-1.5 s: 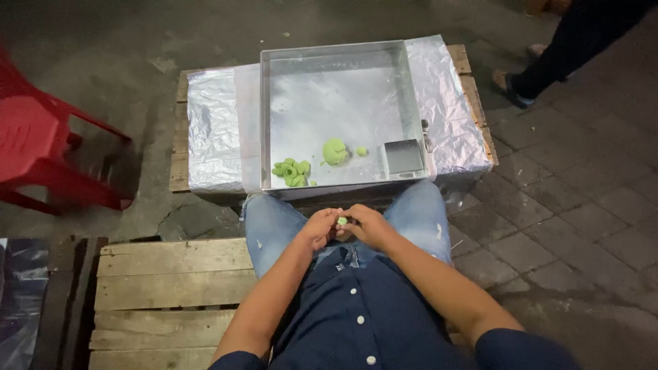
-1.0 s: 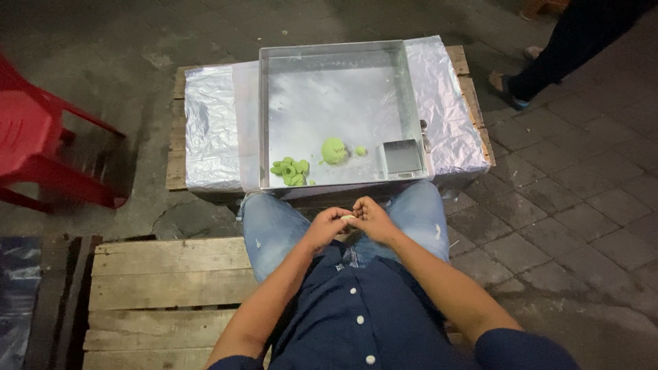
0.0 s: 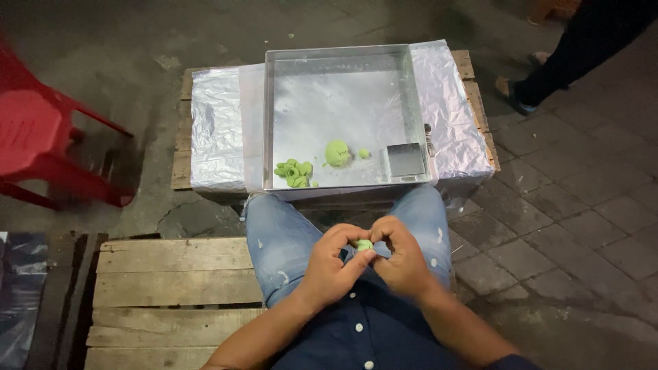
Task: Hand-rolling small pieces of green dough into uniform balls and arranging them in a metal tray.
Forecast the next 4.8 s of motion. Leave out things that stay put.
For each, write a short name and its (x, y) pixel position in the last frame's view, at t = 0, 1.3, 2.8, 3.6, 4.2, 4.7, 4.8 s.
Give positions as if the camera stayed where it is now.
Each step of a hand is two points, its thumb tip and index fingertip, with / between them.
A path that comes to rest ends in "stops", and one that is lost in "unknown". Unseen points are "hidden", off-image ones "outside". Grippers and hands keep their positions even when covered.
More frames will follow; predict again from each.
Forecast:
small piece of green dough: (363, 245) (372, 248) (364, 247) (357, 243) (349, 245) stops
left hand: (371, 251)/(369, 234) (370, 255)/(373, 243) (355, 239)/(362, 240) (354, 253)/(354, 238) (346, 246)/(353, 236) (352, 253)/(350, 243) (351, 250)/(351, 242)
right hand: (361, 251)/(374, 243) (381, 254)/(389, 238) (360, 259)/(366, 246) (367, 246)/(365, 235) (354, 254)/(357, 252) (355, 257)/(357, 244) (355, 254)/(356, 245)

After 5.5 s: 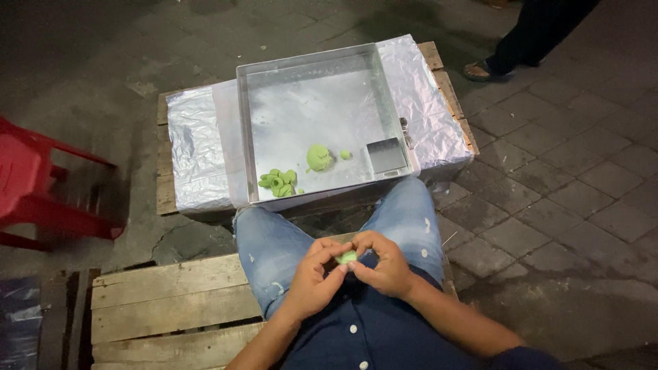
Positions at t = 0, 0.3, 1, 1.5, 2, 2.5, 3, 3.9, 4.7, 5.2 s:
small piece of green dough: (347, 257) (348, 262) (346, 254) (353, 270) (338, 260) (343, 265) (350, 255) (340, 256) (353, 254) (342, 250)
left hand: (345, 266)/(351, 245) (345, 270)/(346, 256) (344, 262)/(330, 248) (355, 281)/(358, 255) (338, 261)/(336, 262) (333, 255)/(336, 265) (351, 264)/(351, 250) (339, 258)/(340, 248) (350, 263)/(354, 245) (336, 245)/(338, 242)
right hand: (352, 261)/(360, 257) (351, 261)/(354, 251) (348, 258)/(344, 245) (361, 262)/(358, 259) (342, 269)/(339, 260) (343, 278)/(340, 252) (357, 255)/(355, 251) (342, 260)/(348, 251) (361, 258)/(356, 250) (346, 259)/(349, 254)

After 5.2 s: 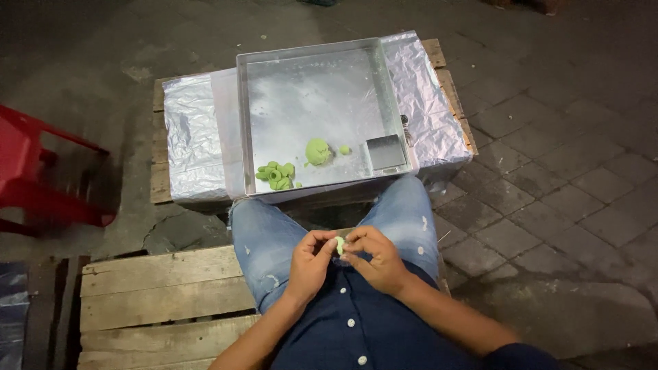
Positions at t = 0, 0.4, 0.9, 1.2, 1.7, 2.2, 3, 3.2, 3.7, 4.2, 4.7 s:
left hand: (334, 240)/(335, 236) (334, 244)/(336, 243) (336, 243)/(344, 243) (345, 252)/(345, 244) (337, 244)/(333, 233) (341, 248)/(330, 237) (336, 242)/(334, 255) (339, 245)/(335, 260) (346, 259)/(345, 243) (336, 243)/(336, 239) (341, 248)/(341, 243)
right hand: (344, 253)/(347, 249) (334, 261)/(340, 238) (340, 258)/(344, 237) (345, 260)/(353, 251) (346, 251)/(346, 235) (347, 242)/(342, 234) (342, 258)/(336, 229) (344, 258)/(340, 234) (354, 250)/(349, 250) (346, 249)/(344, 238) (344, 253)/(345, 241)

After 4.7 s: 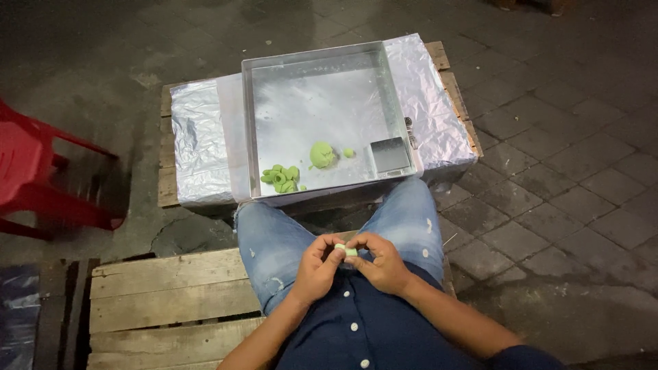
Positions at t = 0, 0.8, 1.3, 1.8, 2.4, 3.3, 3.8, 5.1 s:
left hand: (344, 249)/(345, 245) (346, 259)/(336, 245) (349, 263)/(350, 250) (346, 248)/(342, 231) (356, 262)/(350, 249) (340, 245)/(339, 237) (342, 242)/(341, 233) (345, 250)/(345, 241)
right hand: (347, 254)/(349, 243) (344, 259)/(339, 241) (348, 259)/(349, 265) (344, 257)/(339, 233) (346, 259)/(348, 251) (348, 251)/(347, 243) stops

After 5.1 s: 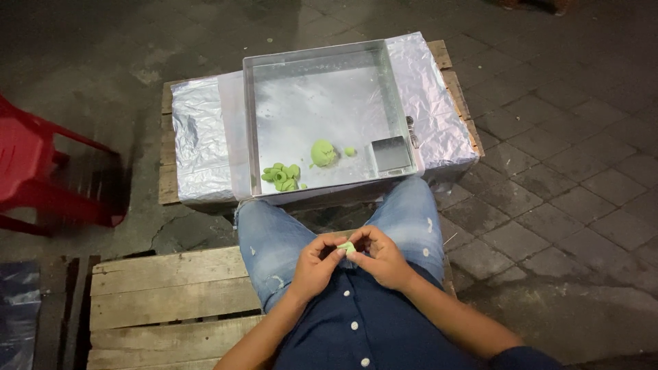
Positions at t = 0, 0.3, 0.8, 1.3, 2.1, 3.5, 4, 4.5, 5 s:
left hand: (346, 249)/(346, 240) (346, 254)/(348, 245) (341, 247)/(343, 239) (349, 257)/(350, 243) (342, 244)/(348, 240) (353, 255)/(353, 247) (345, 250)/(348, 243) (339, 242)/(344, 244) (358, 257)/(354, 241)
right hand: (346, 255)/(348, 239) (349, 255)/(351, 243) (351, 251)/(349, 246) (352, 253)/(356, 244) (348, 252)/(362, 248) (355, 247)/(360, 241) (347, 255)/(347, 238) (342, 264)/(340, 247) (355, 243)/(362, 238)

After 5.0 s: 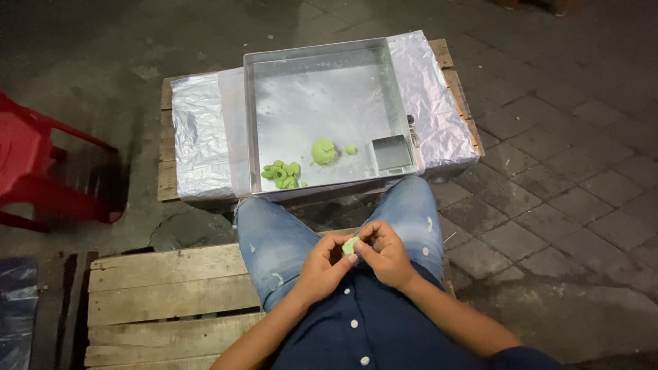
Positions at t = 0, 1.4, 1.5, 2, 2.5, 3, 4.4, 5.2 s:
left hand: (358, 256)/(355, 240) (340, 238)/(341, 241) (343, 242)/(347, 240) (351, 251)/(348, 237) (343, 240)/(342, 234) (352, 251)/(346, 243) (345, 245)/(350, 232) (341, 239)/(344, 234)
right hand: (355, 242)/(363, 237) (345, 248)/(343, 228) (351, 244)/(351, 228) (349, 256)/(343, 232) (346, 245)/(344, 236) (352, 239)/(350, 237) (350, 245)/(350, 244) (348, 241)/(347, 227)

